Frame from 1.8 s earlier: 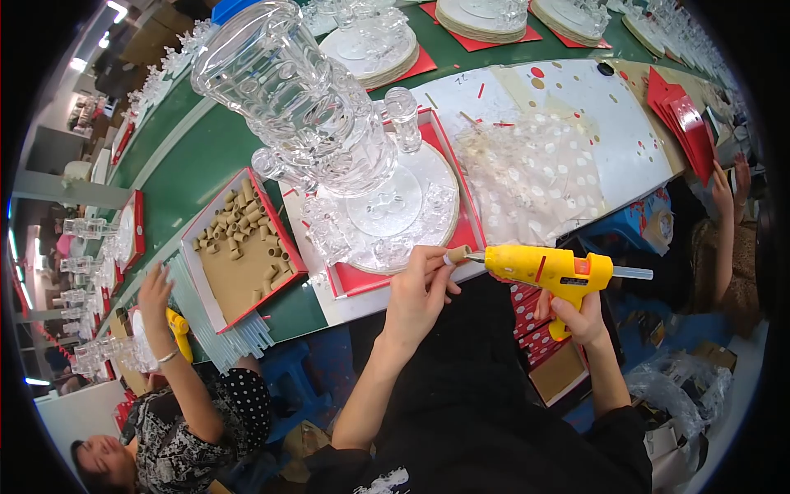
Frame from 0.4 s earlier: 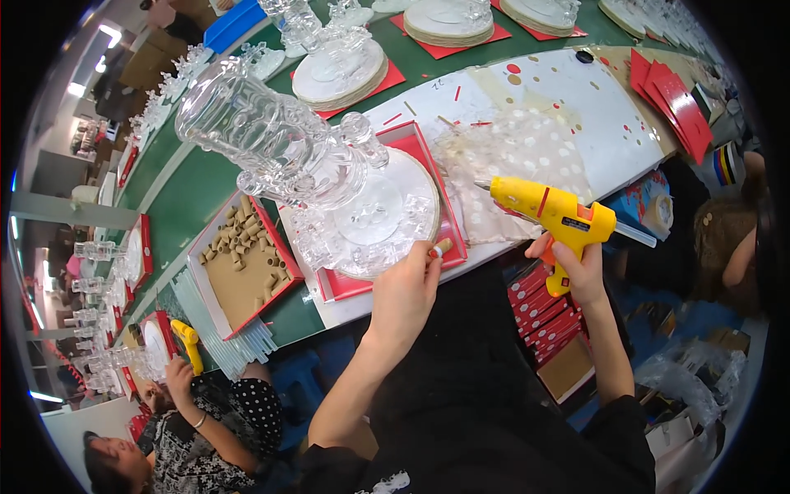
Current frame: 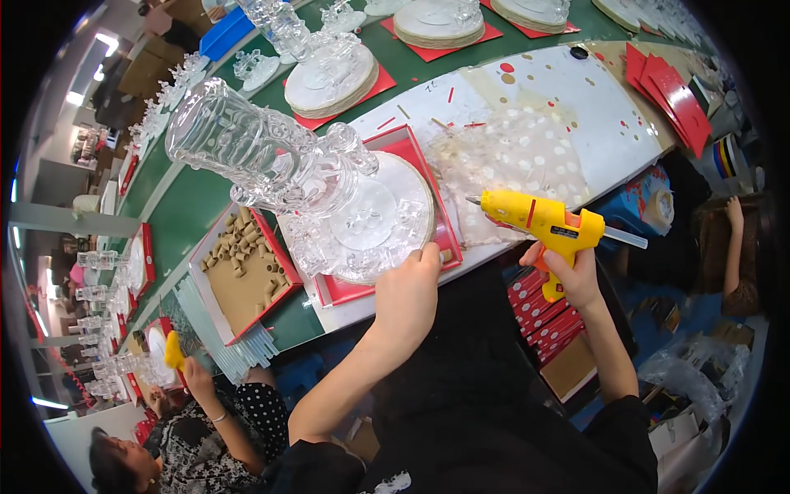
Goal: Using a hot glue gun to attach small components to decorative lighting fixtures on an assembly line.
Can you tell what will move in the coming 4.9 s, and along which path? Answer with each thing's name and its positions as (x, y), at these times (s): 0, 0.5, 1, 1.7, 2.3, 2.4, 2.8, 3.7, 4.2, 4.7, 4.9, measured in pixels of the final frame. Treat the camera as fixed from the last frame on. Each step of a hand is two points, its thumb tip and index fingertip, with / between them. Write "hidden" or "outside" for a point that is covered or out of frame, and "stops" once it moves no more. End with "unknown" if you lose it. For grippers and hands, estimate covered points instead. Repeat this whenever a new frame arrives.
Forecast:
yellow hot glue gun: (546, 224) (543, 222) (528, 171) (533, 157) (536, 159) (538, 161) (536, 159) (543, 151) (531, 125) (534, 148) (534, 148)
clear tower fixture in red tray: (323, 185) (323, 185) (323, 185) (323, 185) (276, 136) (237, 126) (164, 141) (190, 170) stops
small cardboard tube: (444, 256) (451, 256) (452, 260) (445, 257) (392, 232) (353, 203) hidden hidden hidden hidden hidden
left hand: (427, 268)/(428, 264) (436, 265)/(437, 262) (438, 271)/(436, 268) (423, 268)/(399, 239) (218, 93)/(155, 71) (179, 91)/(126, 74) (134, 104)/(91, 96) (137, 171)/(156, 142) unknown
right hand: (545, 252)/(540, 224) (543, 250)/(537, 223) (525, 196)/(520, 179) (529, 178)/(522, 170) (529, 180)/(522, 170) (531, 178)/(524, 169) (531, 179)/(527, 171) (540, 169)/(540, 165) (571, 131)/(566, 135) (332, 430)/(309, 399) (348, 422)/(347, 417)

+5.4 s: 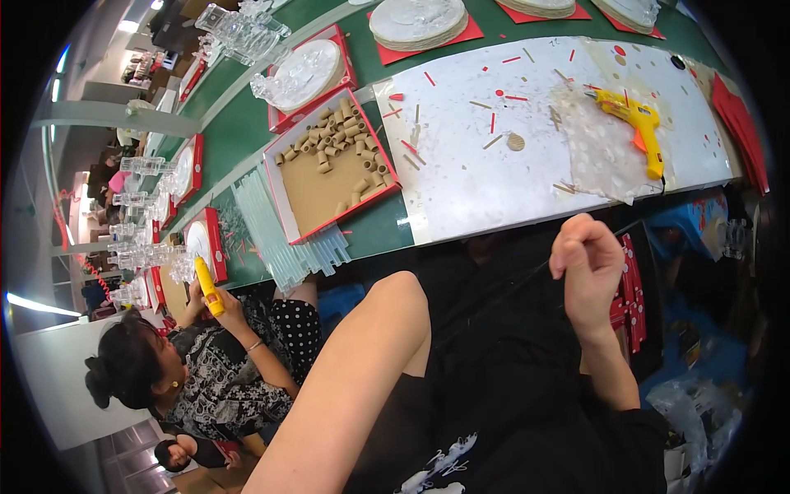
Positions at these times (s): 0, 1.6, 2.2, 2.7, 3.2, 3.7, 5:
yellow hot glue gun: (634, 119) (634, 119) (634, 119) (634, 119) (634, 119) (634, 119) (595, 127)
red square cardboard tray: hidden (599, 356) (609, 356) (661, 310) (595, 162) (536, 124) (503, 152)
left hand: outside (267, 452)/(280, 463) (501, 490)/outside (549, 380)/(546, 347) (480, 271)/(490, 254) (467, 195)/(471, 162) (461, 185)/(414, 142)
right hand: (569, 241)/(567, 244) (576, 352)/(574, 356) (591, 340)/(587, 343) (676, 344)/(682, 337) (555, 229)/(552, 205) (654, 172)/(662, 155) (599, 192)/(582, 150)

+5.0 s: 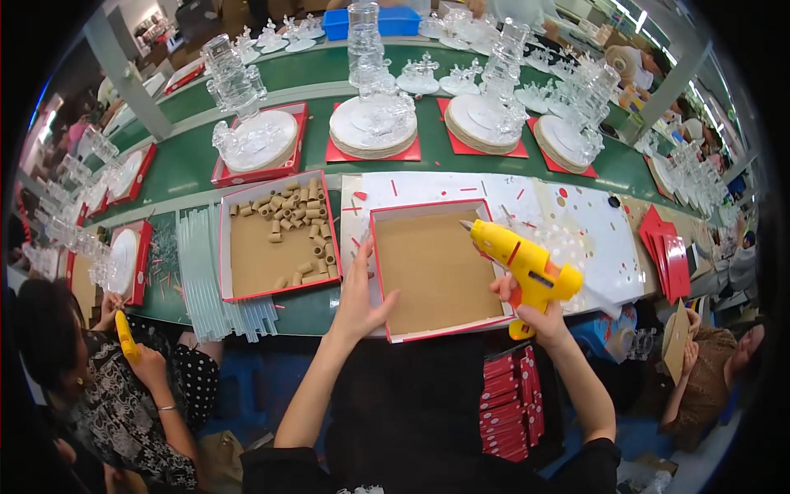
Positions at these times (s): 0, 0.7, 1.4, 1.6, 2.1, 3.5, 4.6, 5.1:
yellow hot glue gun: (528, 266) (455, 248) (456, 247) (470, 244) (522, 241) (511, 241) (493, 281) (497, 291)
left hand: (396, 290)/(367, 242) (394, 289)/(376, 244) (392, 288)/(380, 247) stops
right hand: (518, 314)/(510, 279) (450, 279)/(450, 262) (452, 274)/(452, 262) (466, 267)/(466, 253) (512, 265)/(511, 257) (504, 265)/(508, 261) (490, 310)/(492, 303) (495, 329)/(490, 306)

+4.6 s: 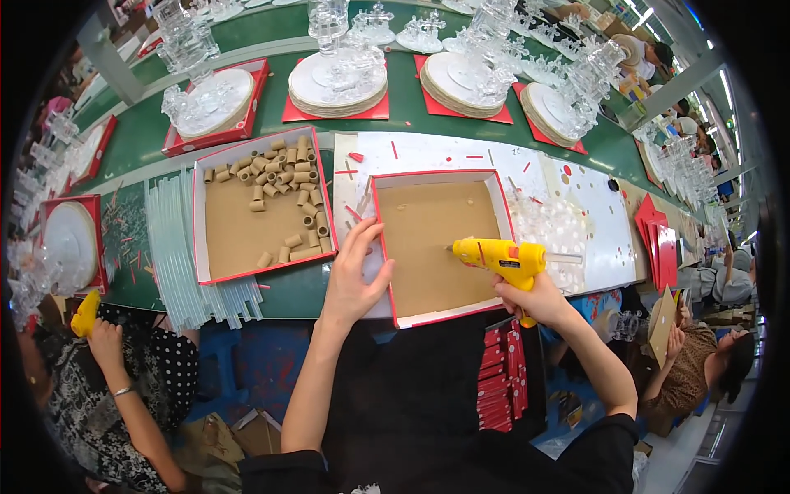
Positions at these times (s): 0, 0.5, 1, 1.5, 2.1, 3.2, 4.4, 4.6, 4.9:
yellow hot glue gun: (502, 259) (510, 273) (473, 308) (473, 309) (536, 306) (549, 263) (562, 212) (571, 224) (568, 219)
clear tower fixture on red card: (475, 59) (475, 59) (475, 59) (475, 59) (475, 59) (475, 59) (419, 32) (453, 57) (434, 149)
right hand: (497, 289)/(498, 282) (504, 311)/(499, 286) (475, 342)/(469, 322) (477, 342)/(473, 328) (534, 334)/(533, 321) (545, 291)/(544, 276) (571, 231)/(565, 241) (579, 241)/(574, 251) (574, 238)/(569, 248)

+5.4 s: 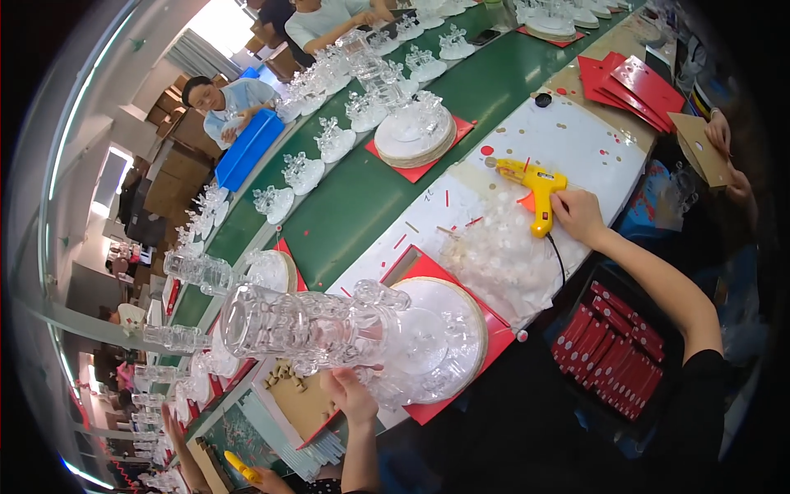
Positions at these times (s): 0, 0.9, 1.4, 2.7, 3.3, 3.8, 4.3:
red square cardboard tray: (438, 324) (438, 324) (438, 324) (429, 322) (435, 319) (436, 305) (375, 386)
clear tower fixture on red card: (370, 333) (386, 311) (409, 290) (415, 281) (423, 279) (425, 264) (421, 354)
left hand: (336, 371)/(343, 342) (327, 341)/(339, 335) (392, 317)/(400, 297) (416, 415)/(410, 395) (426, 416)/(429, 398) (434, 406)/(435, 383) (405, 418)/(401, 404)
right hand: (553, 197)/(562, 207) (553, 200)/(561, 208) (422, 271)/(419, 264) (500, 335)/(489, 313) (504, 347)/(488, 332) (430, 269)/(402, 220) (415, 405)/(399, 286)

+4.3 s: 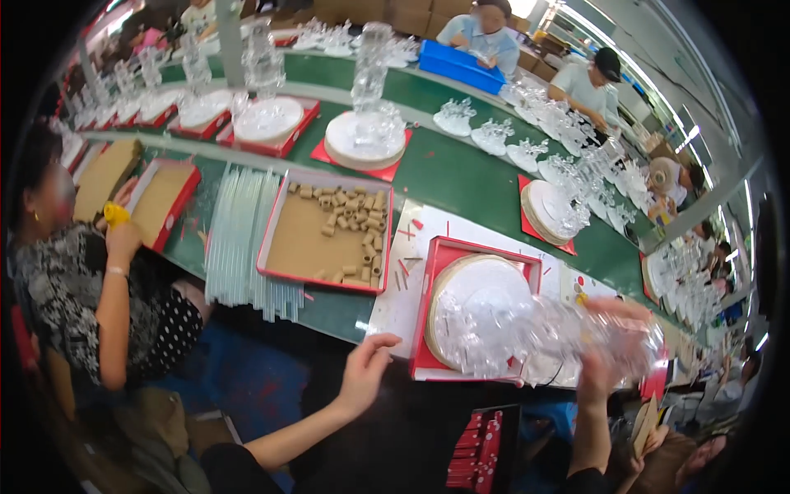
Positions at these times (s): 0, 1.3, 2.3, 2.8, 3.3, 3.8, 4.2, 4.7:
yellow hot glue gun: (581, 299) (581, 299) (581, 299) (589, 317) (593, 351) (549, 385) stops
red square cardboard tray: (475, 311) (481, 332) (478, 297) stops
clear tower fixture on red card: (531, 327) (552, 334) (515, 263) stops
small cardboard tube: hidden hidden hidden hidden (442, 349) (461, 348) (461, 354) (463, 359)
left hand: (389, 350)/(396, 336) (378, 359)/(437, 361) (365, 264)/(374, 252) (363, 255)/(366, 245) (428, 355)/(446, 341) (457, 354)/(459, 334) (454, 358)/(462, 338) (455, 363)/(464, 343)
right hand: (585, 351)/(624, 295) (666, 313)/(674, 284) (570, 341)/(567, 349) (595, 332)/(580, 335) (565, 397)/(557, 379) (521, 428)/(529, 388) (517, 427)/(523, 384) (519, 426)/(523, 397)

